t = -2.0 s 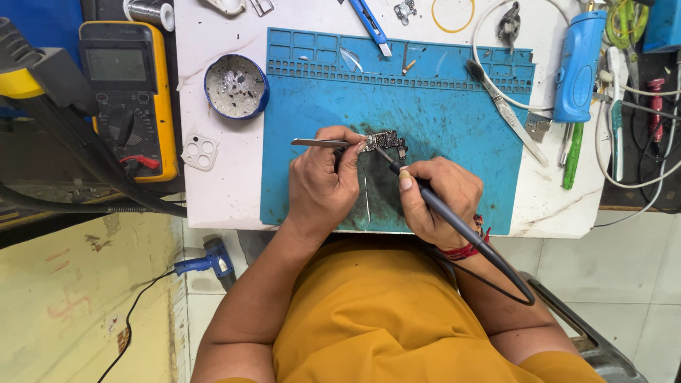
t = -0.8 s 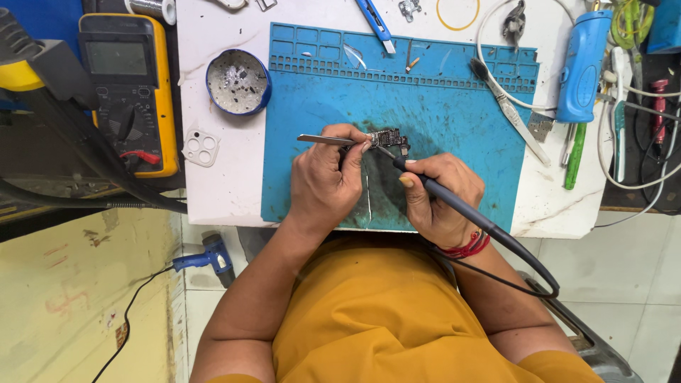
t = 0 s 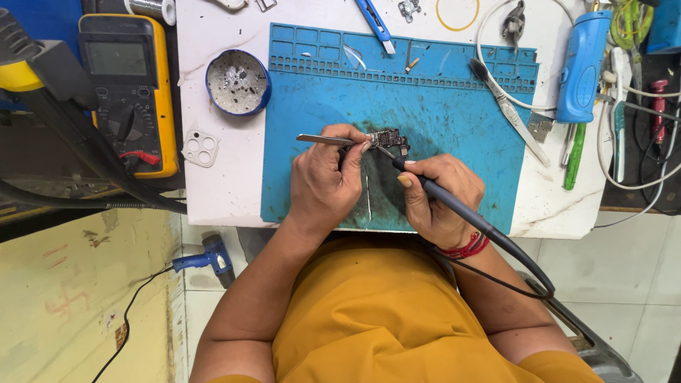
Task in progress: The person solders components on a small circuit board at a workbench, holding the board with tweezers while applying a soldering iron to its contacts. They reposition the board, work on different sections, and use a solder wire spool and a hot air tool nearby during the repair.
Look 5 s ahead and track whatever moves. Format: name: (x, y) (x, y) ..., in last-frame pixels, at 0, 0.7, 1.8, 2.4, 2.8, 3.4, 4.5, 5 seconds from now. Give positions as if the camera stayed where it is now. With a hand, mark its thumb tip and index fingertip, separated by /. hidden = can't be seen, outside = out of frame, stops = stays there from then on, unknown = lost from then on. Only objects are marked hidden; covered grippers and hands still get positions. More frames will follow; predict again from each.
small circuit board: (386, 138) (386, 138) (375, 144) (371, 159) stops
right hand: (397, 171)/(412, 166) (398, 170)/(412, 166) (411, 162)/(418, 160) (412, 168)/(417, 171) stops

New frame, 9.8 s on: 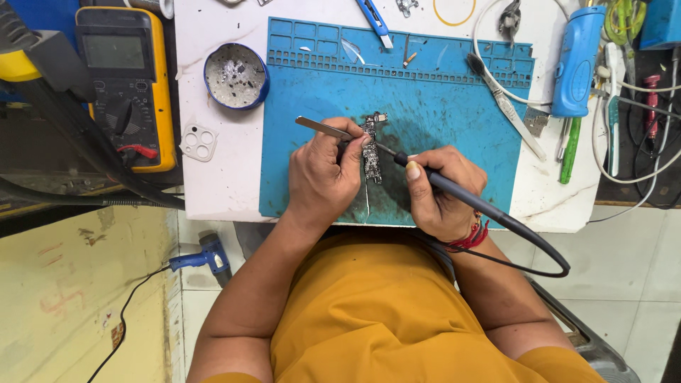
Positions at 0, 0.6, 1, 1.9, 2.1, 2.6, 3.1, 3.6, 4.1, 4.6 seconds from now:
metal tweezers: (330, 130) (329, 130) (329, 129) (336, 135) (336, 136) (337, 138) (339, 141) (346, 144) (330, 131) (330, 131)

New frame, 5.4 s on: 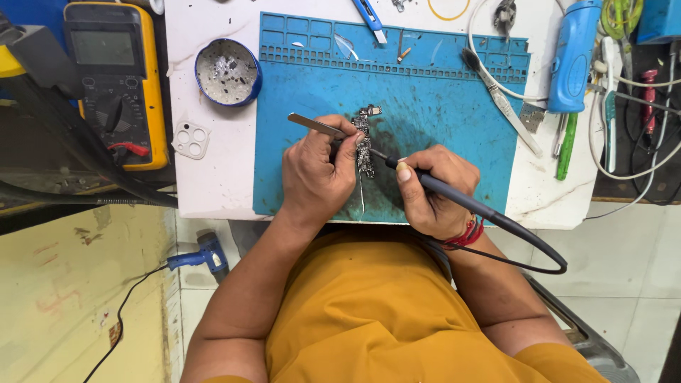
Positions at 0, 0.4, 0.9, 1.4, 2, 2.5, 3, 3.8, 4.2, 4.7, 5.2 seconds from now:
soldering iron with dark handle: (437, 187) (437, 184) (438, 186) (435, 188) (434, 189) (433, 188) (433, 189) (430, 190) (429, 191) (423, 180) (411, 160)
right hand: (402, 162)/(407, 166) (403, 159)/(408, 163) (403, 160)/(409, 164) (399, 162)/(404, 164) (399, 164)/(404, 168) (398, 165)/(404, 167) (396, 165)/(402, 168) (392, 167)/(398, 165) (390, 168)/(399, 166) (393, 151)/(398, 140) (386, 154)/(404, 124)

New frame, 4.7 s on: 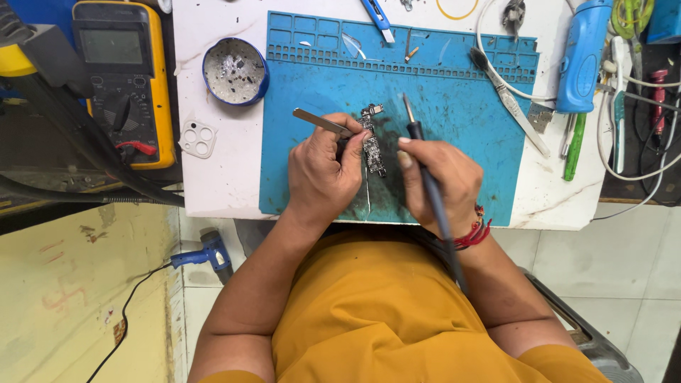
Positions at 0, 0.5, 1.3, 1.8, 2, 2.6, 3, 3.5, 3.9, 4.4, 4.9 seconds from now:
soldering iron with dark handle: (429, 181) (417, 160) (446, 188) (445, 189) stops
right hand: (399, 151)/(405, 140) (392, 154)/(410, 124) (416, 163)/(420, 168) (413, 165)/(416, 168) (414, 163)/(416, 166) (415, 165)/(417, 168) stops

